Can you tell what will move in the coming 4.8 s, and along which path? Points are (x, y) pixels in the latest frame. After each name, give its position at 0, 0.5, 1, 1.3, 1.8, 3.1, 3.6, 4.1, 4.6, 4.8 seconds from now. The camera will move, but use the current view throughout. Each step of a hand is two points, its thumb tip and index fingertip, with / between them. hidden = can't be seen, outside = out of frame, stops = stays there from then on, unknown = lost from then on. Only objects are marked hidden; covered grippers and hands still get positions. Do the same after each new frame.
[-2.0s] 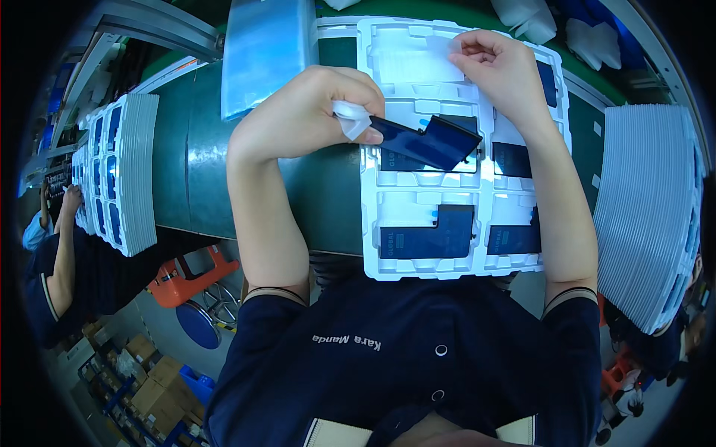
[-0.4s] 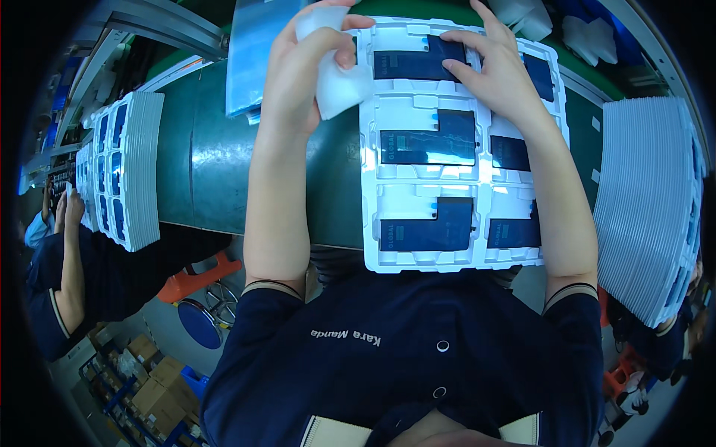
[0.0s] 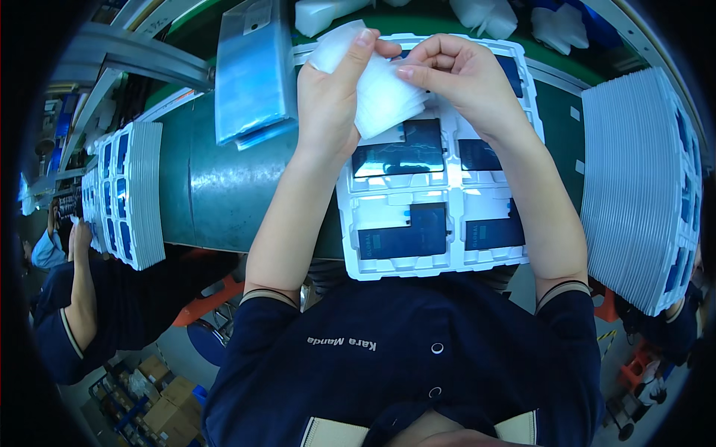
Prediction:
bunch of white foam sheets: (375, 84) (416, 73) (459, 95) (458, 83) (420, 116) (404, 15) (450, 65) (454, 65) (459, 172) (458, 164)
black L-shaped battery: (507, 74) (507, 74) (507, 74) (509, 86) (492, 163) (496, 87) (500, 96) (493, 95) stops
black L-shaped battery: (481, 155) (481, 155) (481, 155) (481, 155) (481, 155) (481, 155) (481, 155) (481, 155) (481, 155) (501, 170)
thin white foam sheet: hidden (442, 43) (516, 41) (538, 48) (481, 90) hidden hidden hidden hidden hidden
thin white foam sheet: hidden hidden hidden hidden hidden hidden hidden (491, 66) (529, 95) (522, 101)
left hand: (363, 34)/(377, 34) (396, 16)/(408, 12) (462, 105)/(452, 77) (467, 99)/(454, 77) (423, 151)/(424, 130) (452, 25)/(439, 14) (457, 17)/outside (447, 10)/(450, 17) (460, 182)/(456, 154) (466, 177)/(459, 154)
right hand: (405, 71)/(406, 63) (483, 41)/(479, 38) (546, 56)/(546, 46) (560, 67)/(561, 57) (508, 88)/(509, 76) (522, 79)/(518, 59) (516, 78)/(513, 55) (510, 70)/(502, 61) (562, 106)/(561, 92) (553, 111)/(553, 97)

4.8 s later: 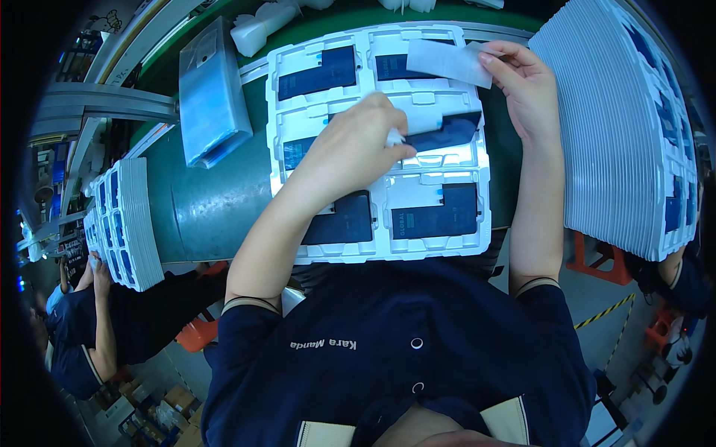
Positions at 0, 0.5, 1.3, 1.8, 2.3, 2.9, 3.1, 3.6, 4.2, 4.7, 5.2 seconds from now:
bunch of white foam sheets: (395, 139) (363, 186) (375, 141) (338, 159) (388, 204) (415, 218) (408, 263) (394, 280) (413, 225) (334, 236) (351, 233)
black L-shaped battery: (442, 135) (430, 181) (441, 135) (427, 136) stops
black L-shaped battery: (436, 218) (436, 218) (436, 218) (436, 218) (436, 218) (447, 214) (450, 240) (435, 277) (449, 219) (457, 200) (457, 200)
thin white foam sheet: (449, 61) (423, 128) hidden hidden hidden hidden hidden hidden hidden hidden hidden
thin white foam sheet: hidden hidden hidden hidden (422, 195) (492, 166) (467, 187) (426, 211) hidden hidden hidden
left hand: (405, 150)/(395, 129) (387, 194)/(381, 179) (405, 154)/(400, 141) (354, 124)/(352, 81) (371, 162)/(385, 139) (417, 234)/(411, 212) (415, 262)/(406, 252) (404, 282)/(390, 275) (423, 231)/(419, 212) (398, 260)/(417, 227) (432, 254)/(441, 212)
right hand: (483, 61)/(481, 48) (454, 121)/(453, 111) (472, 127)/(462, 93) (460, 124)/(454, 99) (443, 187)/(436, 176) (522, 180)/(525, 165) (500, 188)/(502, 172) (464, 212)/(461, 194) (471, 215)/(474, 186) (620, 274)/(629, 262) (693, 284)/(692, 252)

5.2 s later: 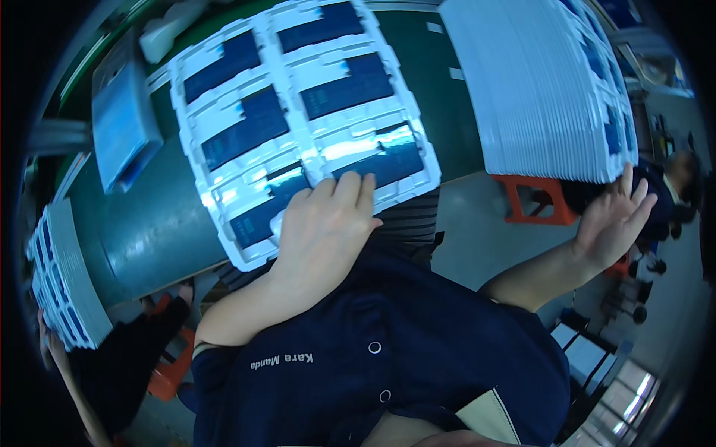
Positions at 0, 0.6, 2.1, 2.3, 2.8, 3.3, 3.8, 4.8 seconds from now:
bunch of white foam sheets: (277, 226) (358, 239) (215, 273) (188, 227) (201, 215) (215, 240) (205, 247) (255, 294)
white plastic battery tray: (593, 78) (601, 88) (354, 111) (309, 114) (299, 115) (288, 125) stops
black L-shaped battery: hidden hidden (373, 240) (292, 213) (281, 211) (257, 233) (257, 233) (286, 266)
black L-shaped battery: hidden hidden (297, 102) (249, 122) (255, 126) (229, 140) stops
black L-shaped battery: hidden hidden (233, 30) (214, 69) (230, 63) (212, 77) stops
black L-shaped battery: hidden hidden outside (313, 16) (328, 27) (311, 28) stops
black L-shaped battery: hidden hidden (434, 27) (347, 62) (349, 88) (319, 94) stops
black L-shaped battery: hidden hidden (512, 148) (403, 144) (373, 170) (337, 171) stops
thin white foam sheet: hidden hidden hidden hidden hidden hidden (243, 184) (263, 210)
left hand: (368, 229)/(367, 182) (364, 233)/(362, 196) (263, 271)/(205, 188) (222, 221)/(196, 176) (224, 205)/(205, 172) (194, 228)/(174, 158) (191, 218)/(199, 192) (270, 292)/(253, 287)
right hand: (649, 198)/(639, 171) (656, 200)/(646, 188) (502, 229)/(468, 159) (383, 205)/(360, 166) (378, 201)/(354, 246) (260, 242)/(255, 181) (289, 173)/(289, 164) (306, 194)/(301, 181)

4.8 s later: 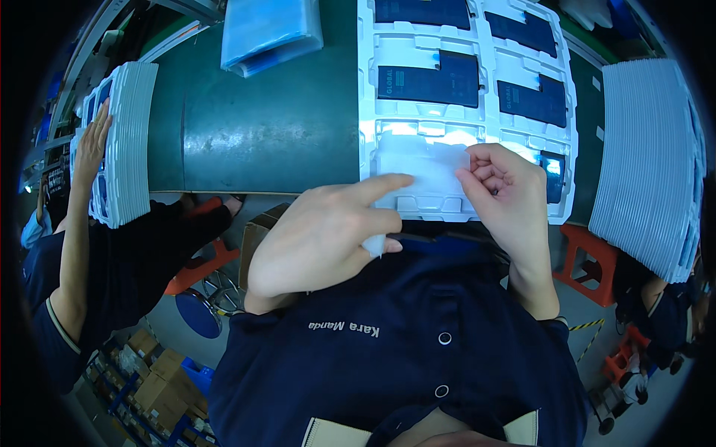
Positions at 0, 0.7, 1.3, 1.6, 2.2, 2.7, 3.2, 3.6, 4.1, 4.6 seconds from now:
bunch of white foam sheets: (375, 244) (357, 226) (362, 232) (358, 205) (370, 179) (391, 43) (391, 37) (352, 38) (385, 85) (355, 127)
black L-shaped battery: (434, 231) (430, 232) (431, 238) (439, 217) (438, 175) (431, 169) stops
black L-shaped battery: (430, 83) (430, 83) (430, 83) (430, 83) (430, 83) (430, 83) (430, 83) (430, 83) (439, 87) (436, 165)
thin white foam sheet: hidden hidden hidden hidden hidden hidden hidden (435, 31) (473, 29) (428, 87)
left hand: (391, 248)/(376, 235) (387, 237)/(377, 225) (386, 241)/(375, 227) (393, 217)/(386, 202) (395, 179)/(398, 151) outside outside outside (398, 97)/(384, 73) (386, 147)/(375, 128)
right hand: (465, 172)/(467, 158) (474, 177)/(465, 154) (476, 173)/(463, 157) (490, 153)/(487, 119) (481, 163)/(478, 130) (422, 59)/(424, 40) (430, 45)/(437, 33) (490, 37)/(493, 31) (518, 43)/(518, 34) (471, 79)/(472, 71)

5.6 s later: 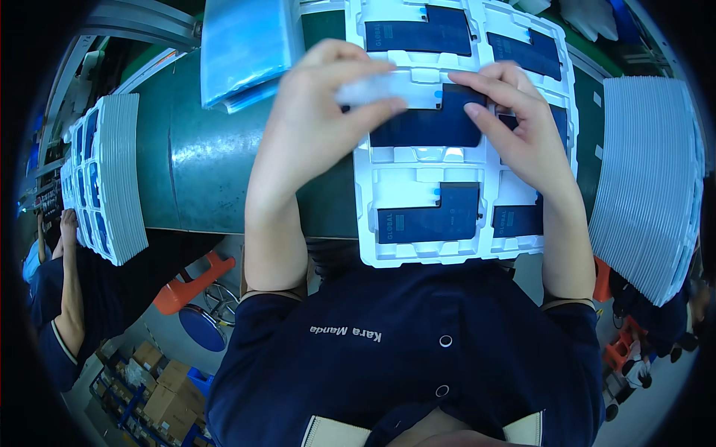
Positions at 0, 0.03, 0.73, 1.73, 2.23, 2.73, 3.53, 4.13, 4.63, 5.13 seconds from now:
bunch of white foam sheets: (364, 89) (352, 78) (340, 65) (335, 94) (349, 74) (328, 11) (433, 5) (501, 14) (493, 46) (457, 85)
black L-shaped battery: (427, 124) (426, 123) (447, 124) stops
black L-shaped battery: (420, 35) (420, 35) hidden (410, 131) (423, 113) (419, 22) (425, 30) (430, 36) stops
black L-shaped battery: (526, 54) (526, 54) (526, 54) (526, 54) (526, 54) (526, 54) (526, 54) (526, 54) (536, 59) (518, 138)
thin white foam sheet: hidden hidden (388, 30) (408, 28) (408, 30) hidden hidden hidden hidden hidden
thin white foam sheet: hidden hidden hidden hidden hidden hidden (478, 2) (546, 5) (546, 7) (508, 46)
left hand: (382, 104)/(384, 74) (374, 85)/(375, 54) (303, 16)/outside (357, 114)/(355, 105) (379, 88)/(371, 89) (357, 7)/(357, 2) outside (508, 21)/(494, 7) (503, 65)/(484, 44) (473, 116)/(468, 95)
right hand: (473, 108)/(462, 81) (473, 106)/(463, 77) (435, 22)/(433, 19) (447, 21)/(449, 10) (447, 27)/(440, 1) (453, 15)/outside (488, 11)/outside (574, 29)/(571, 21) (570, 30)/(568, 22) (537, 49)/(539, 42)

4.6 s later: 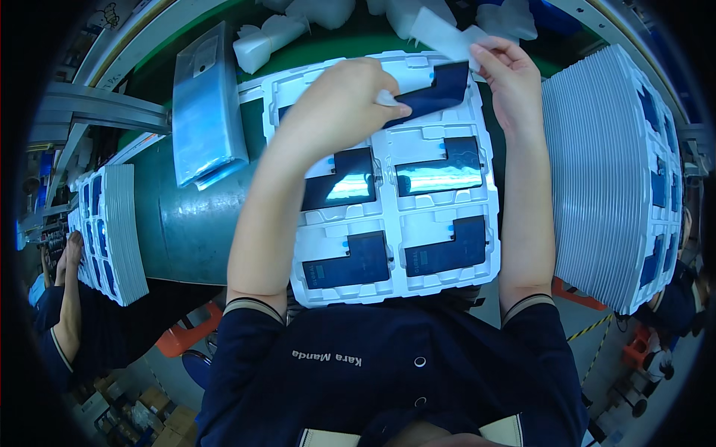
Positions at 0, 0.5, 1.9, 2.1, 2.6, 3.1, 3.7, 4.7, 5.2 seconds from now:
bunch of white foam sheets: (387, 99) (336, 154) (398, 87) (391, 87) (394, 151) (395, 210) (397, 240) (412, 234) (408, 267)
black L-shaped battery: (431, 97) (404, 185) hidden (424, 97) stops
black L-shaped battery: (440, 173) (440, 173) (440, 173) (440, 173) (440, 173) (445, 192) (443, 254) (468, 166) (468, 166)
thin white foam sheet: (445, 36) (418, 89) hidden hidden hidden hidden hidden hidden hidden
thin white foam sheet: hidden hidden hidden (429, 75) (462, 95) (442, 138) (426, 163) hidden hidden
left hand: (397, 115)/(380, 100) (353, 177)/(349, 160) (396, 33)/(407, 24) (388, 33)/(397, 29) (422, 195)/(398, 168) (404, 216)/(399, 200) (408, 249)/(403, 238) (414, 199)/(412, 138) (398, 210)/(418, 188)
right hand: (473, 50)/(473, 41) (446, 82)/(449, 74) (428, 82)/(427, 52) (430, 81)/(430, 67) (500, 104)/(495, 92) (475, 132)/(471, 119) (464, 159)/(452, 139) (450, 236)/(448, 175) (482, 243)/(482, 229)

